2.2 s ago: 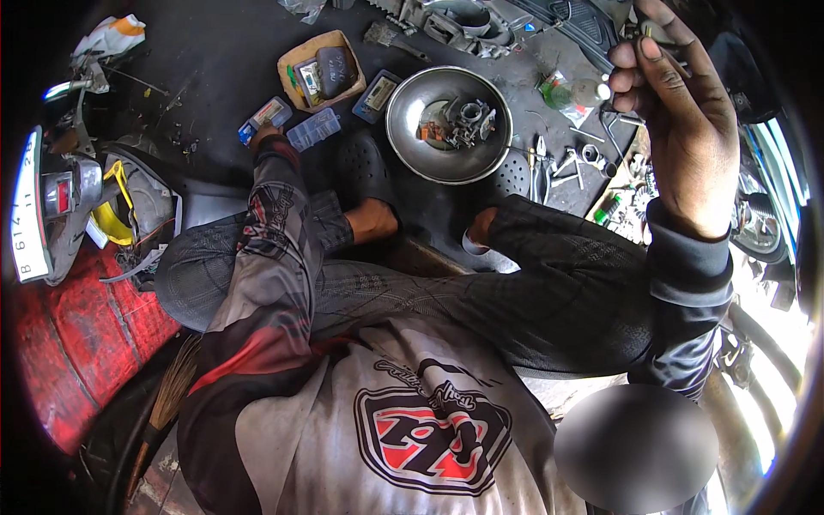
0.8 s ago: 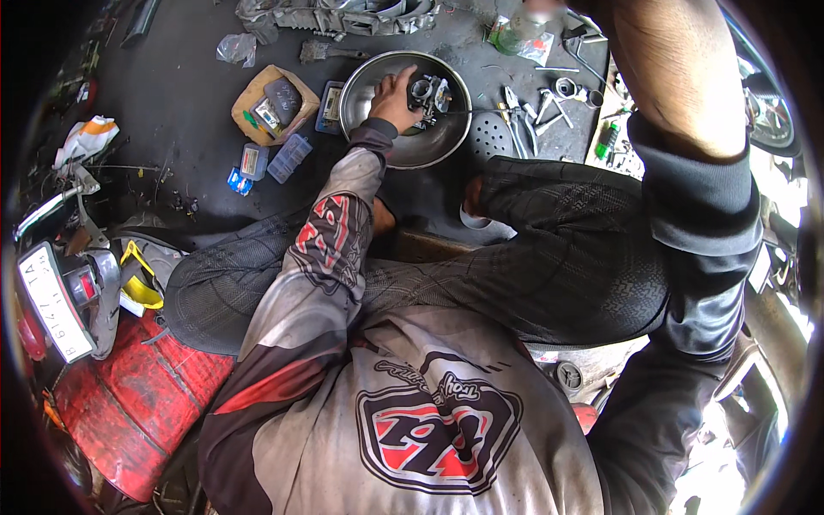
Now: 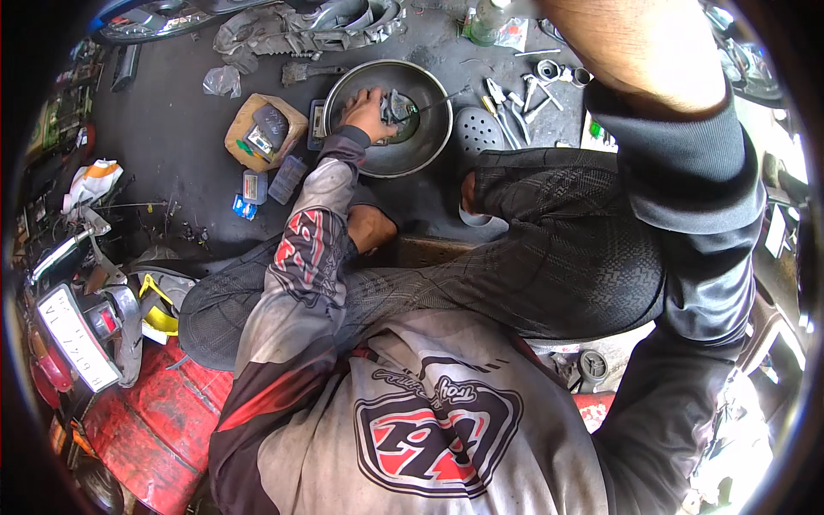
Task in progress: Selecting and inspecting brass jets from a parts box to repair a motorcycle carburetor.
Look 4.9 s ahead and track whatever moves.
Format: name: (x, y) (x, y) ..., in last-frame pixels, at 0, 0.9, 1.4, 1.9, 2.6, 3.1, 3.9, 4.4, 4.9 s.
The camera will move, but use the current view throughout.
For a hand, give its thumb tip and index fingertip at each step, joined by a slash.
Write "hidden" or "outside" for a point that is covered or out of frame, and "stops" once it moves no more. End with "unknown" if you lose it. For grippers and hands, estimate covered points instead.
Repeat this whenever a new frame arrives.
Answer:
metal carburetor body: (397, 111) (385, 98) (377, 124) stops
left hand: (392, 129)/(381, 92) (410, 94)/(403, 90) (411, 92)/(411, 92) (410, 44)/(399, 44) unknown

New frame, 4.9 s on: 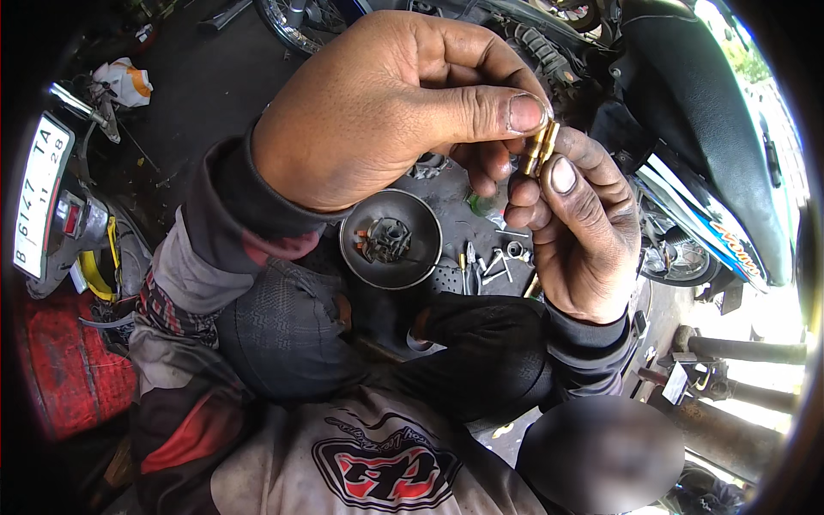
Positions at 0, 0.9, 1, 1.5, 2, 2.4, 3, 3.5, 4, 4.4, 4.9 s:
brass carburetor jet: (548, 143) (546, 146) (546, 144) (540, 146) (540, 153) (551, 163) (573, 184) (581, 222) (587, 253) (582, 273) (585, 212)
brass carburetor jet: (534, 151) (533, 154) (531, 153) (527, 155) (528, 158) (545, 165) (582, 185) (595, 227) (601, 261) (600, 285) (598, 213)
left hand: (524, 102)/(531, 114) (526, 105)/(531, 118) (530, 105)/(532, 120) (529, 108)/(528, 120) (532, 117)/(538, 128) (553, 137)/(551, 133) (574, 176)/(576, 156) (598, 254)/(584, 195) (591, 280)/(586, 233) (588, 301)/(592, 260) (586, 233)/(589, 192)
right hand: (570, 165)/(539, 125) (565, 165)/(531, 126) (565, 165)/(530, 126) (558, 168)/(527, 127) (562, 172)/(537, 133) (558, 193)/(551, 156) (563, 205)/(569, 184) (572, 211)/(583, 206) (574, 226)/(591, 229) (574, 239)/(594, 244) (571, 210)/(593, 201)

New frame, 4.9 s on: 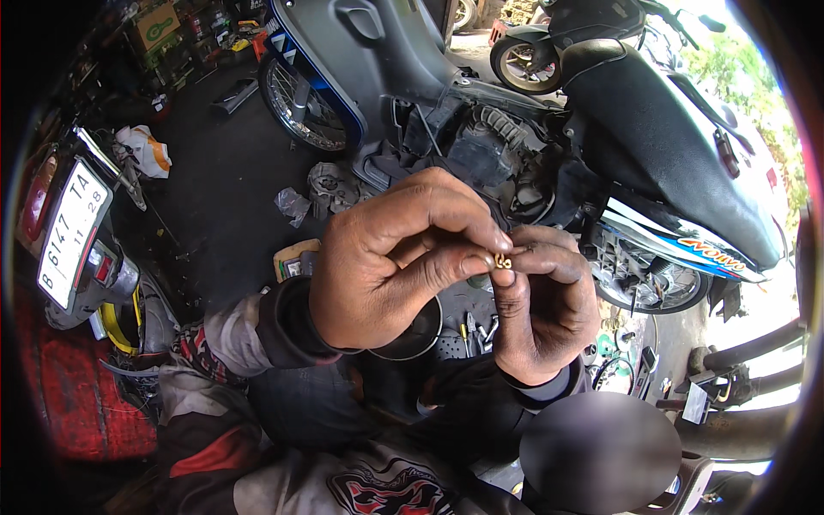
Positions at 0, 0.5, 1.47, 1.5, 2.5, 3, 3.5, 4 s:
brass carburetor jet: (507, 263) (499, 263) (498, 260) (498, 260) (481, 223) stops
brass carburetor jet: (498, 260) (493, 259) (492, 257) (492, 257) (474, 222) stops
left hand: (491, 274)/(491, 248) (476, 259)/(483, 240) (473, 255)/(479, 241) (473, 254)/(479, 241) (464, 226)/(478, 212) (452, 217)/(470, 209) stops
right hand: (498, 263)/(509, 254) (494, 263)/(503, 248) (496, 259)/(503, 246) (495, 258)/(503, 245) (481, 247)/(487, 219) (481, 243)/(478, 209) (478, 248)/(480, 212) (476, 248)/(476, 218)

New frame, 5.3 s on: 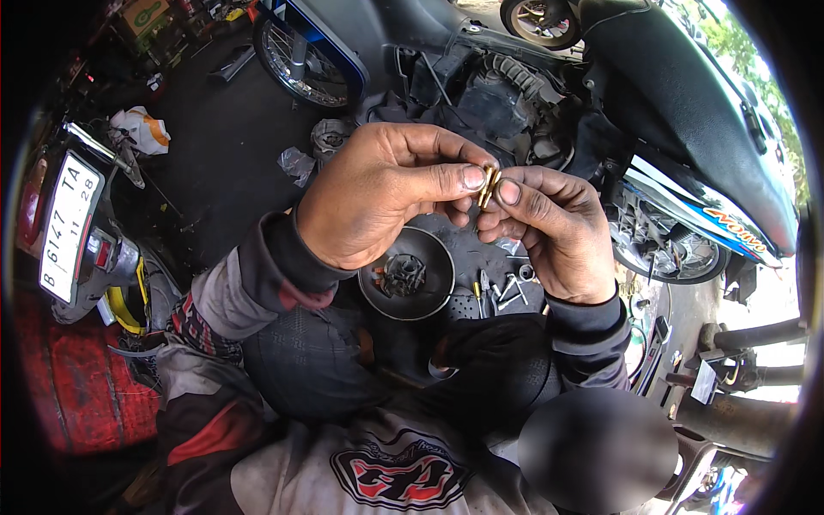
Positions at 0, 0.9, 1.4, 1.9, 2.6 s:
brass carburetor jet: (492, 185) (487, 202) (487, 204) (487, 203) (491, 188)
brass carburetor jet: (484, 185) (480, 202) (480, 204) (481, 203) (483, 190)
left hand: (473, 173)/(492, 171) (467, 185)/(484, 184) (468, 187)/(485, 186) (471, 186)/(485, 188) (475, 186)/(490, 174)
right hand: (514, 186)/(488, 178) (510, 200)/(484, 195) (511, 200)/(483, 198) (511, 200)/(486, 200) (502, 196)/(488, 186)

